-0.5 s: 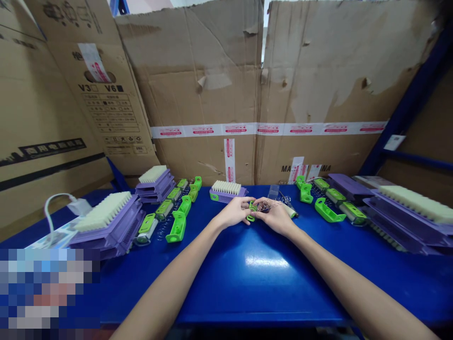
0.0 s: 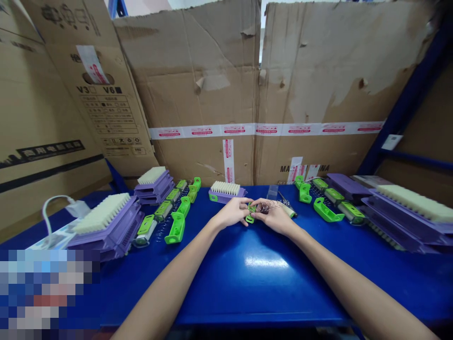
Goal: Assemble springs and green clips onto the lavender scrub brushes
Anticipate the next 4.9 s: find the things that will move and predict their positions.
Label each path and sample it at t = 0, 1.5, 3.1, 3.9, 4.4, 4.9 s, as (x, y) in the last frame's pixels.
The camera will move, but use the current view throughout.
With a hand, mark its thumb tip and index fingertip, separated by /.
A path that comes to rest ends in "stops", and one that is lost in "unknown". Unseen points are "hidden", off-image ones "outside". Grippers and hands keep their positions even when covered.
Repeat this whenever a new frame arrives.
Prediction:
lavender scrub brush: (226, 192) (226, 192) (226, 192) (227, 197) (229, 198) (236, 193)
small green clip: (251, 212) (249, 215) (260, 206) (271, 197) (281, 189) (274, 195)
metal coil spring: (263, 207) (264, 220) (251, 196) (255, 193) (260, 195) (256, 194)
left hand: (253, 215)/(258, 202) (252, 220)/(255, 203) (256, 212)/(253, 215) (236, 206)/(234, 185) (241, 208)/(239, 185) (241, 203)/(234, 187)
right hand: (252, 213)/(250, 208) (250, 213)/(253, 213) (255, 201)/(256, 197) (267, 192)/(271, 185) (280, 187)/(282, 179) (269, 198)/(271, 183)

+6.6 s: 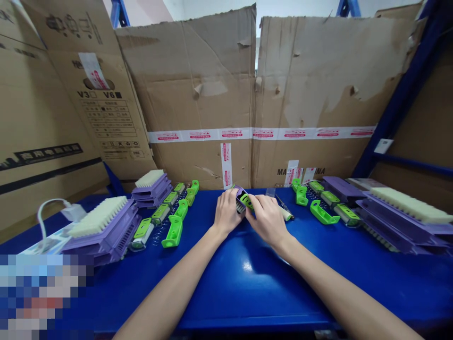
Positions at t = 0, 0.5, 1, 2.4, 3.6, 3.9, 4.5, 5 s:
small green clip: (246, 201) (240, 198) (241, 197) (238, 196) (241, 197) (249, 202) hidden hidden
green and cream sponge head: (285, 213) (285, 213) (285, 213) hidden (262, 204) stops
left hand: (242, 206)/(239, 190) (240, 203)/(237, 189) (241, 204)/(239, 190) (235, 205)/(232, 185) (235, 206)/(236, 186) (239, 209)/(247, 192) (243, 213)/(250, 195) (246, 214)/(251, 195)
right hand: (250, 206)/(247, 198) (247, 205)/(241, 196) (248, 206)/(243, 196) (267, 211)/(267, 205) (263, 198)/(261, 194) (262, 197)/(263, 191) (257, 202)/(258, 193) (260, 203)/(262, 187)

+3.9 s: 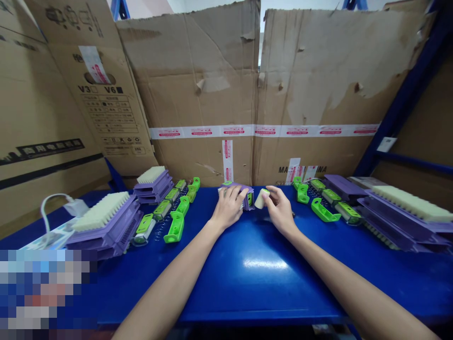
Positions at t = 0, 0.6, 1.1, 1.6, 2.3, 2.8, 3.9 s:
green and cream sponge head: (262, 198) (260, 200) (261, 199) (261, 196) (259, 198) (258, 199) (249, 193)
left hand: (240, 206)/(248, 190) (244, 210)/(251, 192) (247, 211)/(252, 193) (250, 209)/(250, 189) (247, 205)/(250, 191) (247, 205)/(250, 191) (238, 205)/(241, 185)
right hand: (263, 194)/(264, 188) (258, 199)/(260, 190) (262, 200)/(263, 184) (262, 199)/(260, 181) (261, 190)/(254, 196) (258, 190)/(250, 197) (263, 201)/(261, 192)

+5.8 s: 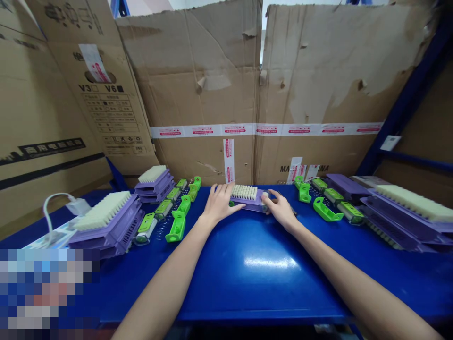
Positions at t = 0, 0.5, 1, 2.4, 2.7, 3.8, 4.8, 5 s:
lavender scrub brush: (242, 197) (243, 197) (243, 197) (245, 198) (245, 199) (244, 205) (254, 209) (254, 209)
clear plastic cap: (265, 200) (261, 199) (261, 198) (260, 192) (260, 193) (256, 194) (239, 195) (239, 195)
lavender scrub brush: (348, 186) (348, 186) (348, 186) (348, 186) (348, 186) (348, 186) (342, 179) (341, 178)
left hand: (244, 205)/(236, 184) (244, 203)/(233, 190) (241, 205)/(233, 188) (243, 215)/(233, 186) (243, 215)/(234, 185) (228, 184)/(224, 182) (268, 227)/(264, 200) (268, 227)/(264, 200)
right hand: (263, 195)/(267, 188) (264, 199)/(264, 194) (265, 199)/(264, 193) (269, 203)/(267, 187) (269, 203)/(267, 186) (271, 200)/(270, 181) unknown

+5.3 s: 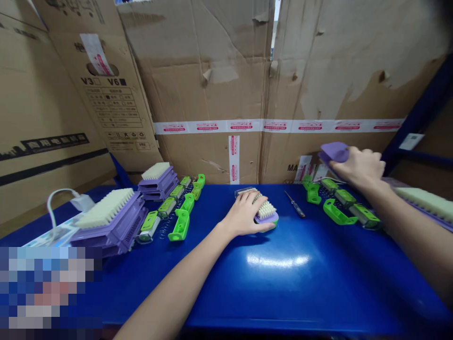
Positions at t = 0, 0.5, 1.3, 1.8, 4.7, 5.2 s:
lavender scrub brush: (260, 210) (261, 209) (250, 206) (263, 196) (355, 187) (362, 190)
clear plastic cap: (244, 193) (242, 191) (238, 187) (252, 171) hidden hidden
lavender scrub brush: (338, 154) (265, 182) (273, 186) stops
left hand: (274, 228)/(269, 200) (270, 220)/(263, 194) (249, 189)/(236, 187) (256, 184)/(246, 179) (247, 198)/(243, 193) (248, 197)/(245, 193)
right hand: (327, 161)/(347, 156) (260, 182)/(267, 177) (255, 224)/(244, 202) (264, 198)/(263, 185) (347, 183)/(355, 182) (278, 181)/(278, 175)

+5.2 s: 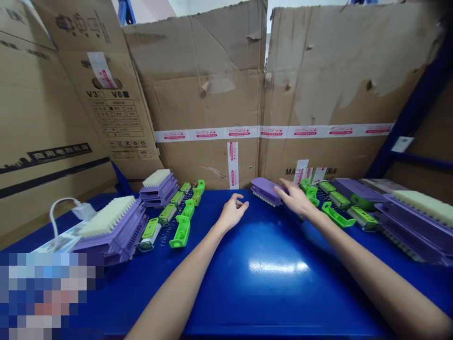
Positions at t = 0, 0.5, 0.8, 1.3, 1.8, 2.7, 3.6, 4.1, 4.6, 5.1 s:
lavender scrub brush: (268, 191) (255, 202) (248, 199) (240, 195) (242, 195) (232, 190) (229, 193) stops
long green U-shaped clip: (338, 216) (338, 216) (338, 216) (338, 216) (321, 214) (289, 209) (262, 210) (263, 209) (260, 209) (258, 207)
left hand: (248, 202)/(245, 198) (255, 206)/(246, 190) (250, 203)/(240, 192) (241, 200)/(230, 192) (243, 200)/(232, 190) (246, 199)/(242, 185) (262, 219)/(255, 217) (260, 217)/(255, 215) (255, 215)/(254, 208) (255, 213)/(254, 210)
right hand: (276, 185)/(276, 179) (286, 191)/(281, 189) (285, 200)/(283, 196) (304, 194)/(305, 192) (318, 195)/(320, 196) (285, 207)/(278, 191) (315, 193)/(316, 194) (313, 197)/(313, 192) (314, 197)/(315, 192) (310, 192)/(310, 189)

